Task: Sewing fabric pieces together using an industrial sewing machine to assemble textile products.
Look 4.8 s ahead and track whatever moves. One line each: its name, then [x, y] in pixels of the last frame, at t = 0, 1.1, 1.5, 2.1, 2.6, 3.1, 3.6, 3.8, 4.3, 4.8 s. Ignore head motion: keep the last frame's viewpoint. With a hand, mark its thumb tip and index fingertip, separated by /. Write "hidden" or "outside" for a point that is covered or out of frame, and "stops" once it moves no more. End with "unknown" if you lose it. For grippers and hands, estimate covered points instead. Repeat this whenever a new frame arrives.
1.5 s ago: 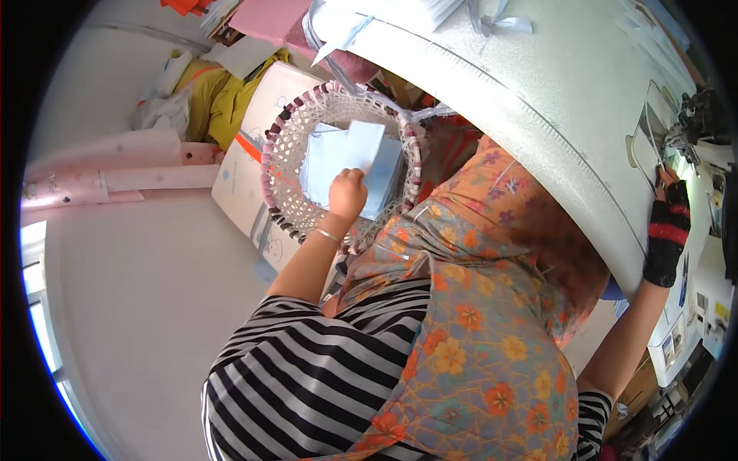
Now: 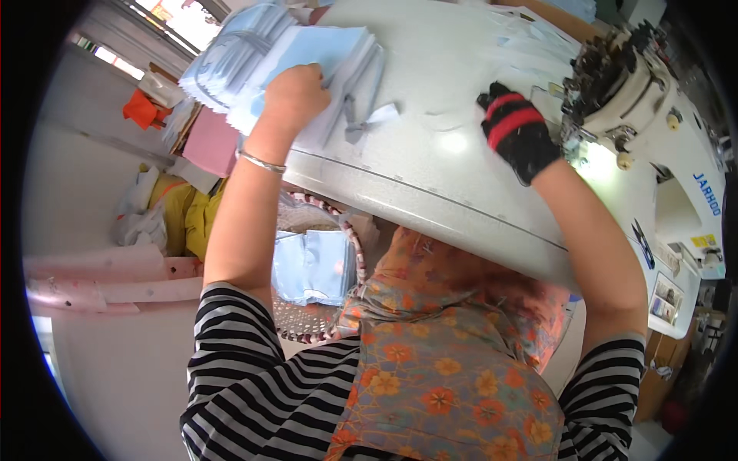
blue plastic-covered panel with pink flower: [306, 67] [402, 98] [484, 206] [479, 206] [478, 204] [479, 203] [494, 194] [494, 195] [502, 184] [518, 132]
left hand: [321, 89]/[316, 84] [416, 101]/[422, 83] [517, 214]/[523, 196] [524, 188]/[532, 175] [521, 177]/[533, 162] [528, 188]/[546, 168] [549, 179]/[558, 160] [545, 191]/[547, 173] [538, 225]/[548, 188] [530, 190]/[546, 180]
right hand: [491, 114]/[479, 91] [540, 228]/[536, 208] [538, 234]/[534, 209] [530, 221]/[533, 202] [526, 218]/[525, 207] [553, 197]/[552, 186] [568, 177]/[565, 158] [568, 177]/[564, 157] [562, 211]/[555, 190] [561, 210]/[554, 183]

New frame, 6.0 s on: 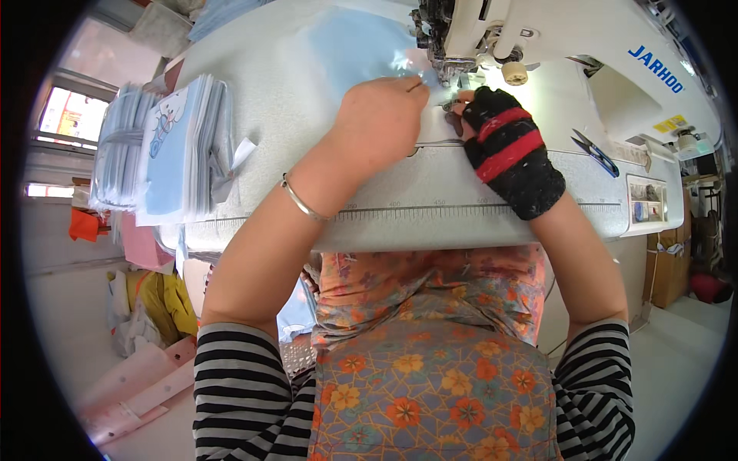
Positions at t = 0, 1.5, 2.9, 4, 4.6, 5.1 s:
blue plastic-covered panel with pink flower: [363, 60] [354, 104] [387, 94] [377, 54] [363, 128] [369, 129]
left hand: [405, 110]/[419, 98] [414, 112]/[429, 92] [437, 150]/[437, 120] [416, 114]/[431, 92] [424, 146]/[435, 118] [437, 143]/[437, 95]
right hand: [469, 123]/[454, 105] [457, 143]/[445, 110] [465, 142]/[453, 120] [463, 129]/[459, 104] [477, 111]/[471, 97] [470, 138]/[449, 121]

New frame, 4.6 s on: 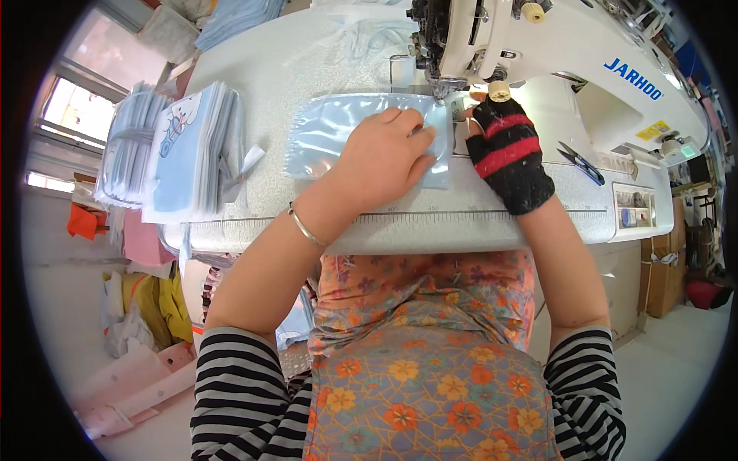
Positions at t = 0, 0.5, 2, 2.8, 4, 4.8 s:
blue plastic-covered panel with pink flower: [367, 139] [372, 141] [350, 76] [253, 322] [298, 320] [298, 320]
blue plastic-covered panel with cartoon print: [180, 152] [180, 152] [180, 152] [180, 152] [183, 152] [325, 160]
left hand: [422, 159]/[432, 133] [433, 156]/[434, 112] [380, 96]/[382, 88] [287, 289]/[276, 282] [206, 161]/[199, 156] [328, 168]/[334, 144]
right hand: [470, 126]/[466, 114] [464, 152]/[445, 136] [467, 134]/[454, 127] [483, 121]/[469, 113] [473, 132]/[461, 126] [475, 144]/[458, 132]

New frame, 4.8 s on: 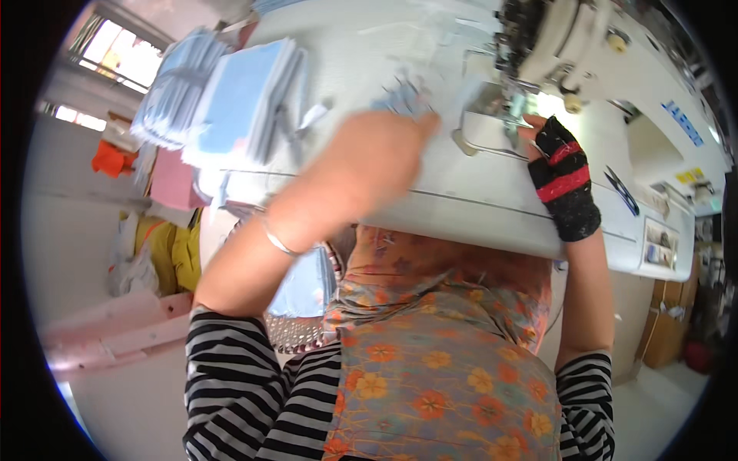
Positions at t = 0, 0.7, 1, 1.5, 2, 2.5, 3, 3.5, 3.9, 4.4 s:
blue plastic-covered panel with cartoon print: [390, 133] [436, 181] [435, 179] [450, 170] [447, 140] [454, 88] [453, 62] [451, 61] [428, 127] [429, 117]
left hand: [394, 140]/[403, 119] [480, 164]/[489, 144] [483, 155]/[498, 129] [499, 146]/[500, 112] [484, 169]/[499, 135] [478, 143]/[496, 131] [474, 113]/[492, 105] [478, 114]/[478, 100] [483, 138]/[487, 109] [481, 139]/[493, 116]
right hand: [532, 149]/[518, 134] [513, 190]/[499, 166] [524, 167]/[508, 145] [526, 161]/[510, 142] [526, 171]/[506, 149] [524, 170]/[505, 137] [520, 155]/[505, 125] [522, 151]/[509, 125] [517, 159]/[505, 129] [518, 163]/[503, 127]

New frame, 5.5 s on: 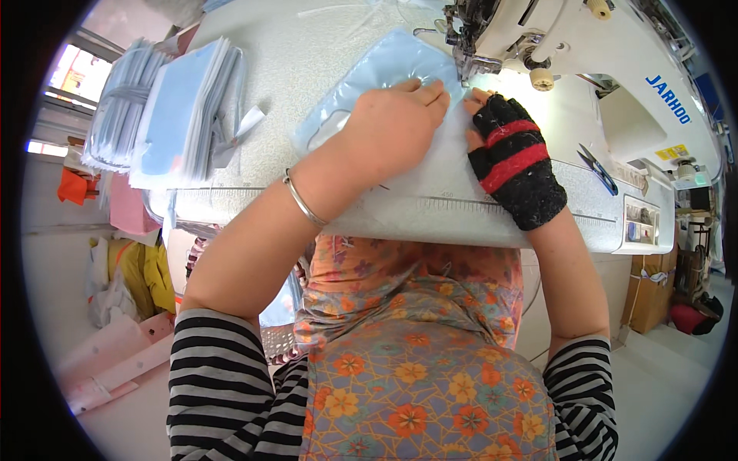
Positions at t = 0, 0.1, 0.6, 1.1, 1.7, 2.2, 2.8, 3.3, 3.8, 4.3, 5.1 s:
blue plastic-covered panel with cartoon print: [378, 109] [385, 118] [407, 110] [408, 60] [407, 43] [397, 40] [382, 115] [381, 80] [382, 44] [382, 43] [238, 289]
left hand: [423, 122]/[440, 95] [428, 129]/[442, 99] [450, 154]/[459, 117] [432, 118]/[446, 105] [419, 91]/[451, 79] [420, 100]/[439, 87] [456, 152]/[454, 109] [445, 138]/[452, 121] [433, 87]/[445, 76] [390, 68]/[395, 63] [252, 289]/[235, 275]
right hand: [480, 133]/[467, 105] [480, 134]/[466, 108] [482, 139]/[469, 124] [474, 146]/[462, 116] [474, 142]/[463, 110] [474, 128]/[476, 98] [481, 143]/[466, 117] [479, 135]/[466, 112] [483, 130]/[469, 108] [485, 127]/[471, 110] [511, 105]/[496, 89]

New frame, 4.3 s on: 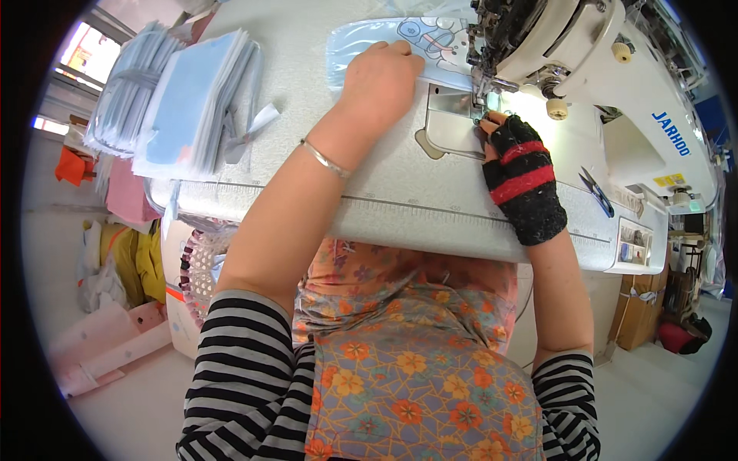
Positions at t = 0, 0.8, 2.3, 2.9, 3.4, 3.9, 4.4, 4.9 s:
blue plastic-covered panel with cartoon print: [401, 53] [233, 283] [291, 318] stops
blue plastic-covered panel with pink flower: [184, 104] [184, 104] [184, 103] [192, 101] [401, 188] [400, 191] [401, 187] [394, 190]
left hand: [407, 78]/[413, 73] [247, 284]/[230, 269] [202, 90]/[194, 94] [204, 87]/[203, 68] [454, 192]/[437, 184] [443, 162]/[447, 142] [436, 158]/[445, 135] [427, 149]/[438, 134]
right hand: [493, 144]/[482, 126] [518, 124]/[506, 108] [500, 145]/[487, 126] [498, 140]/[487, 126] [479, 201]/[464, 178] [468, 191]/[473, 162] [454, 176]/[450, 167] [447, 177]/[443, 167]

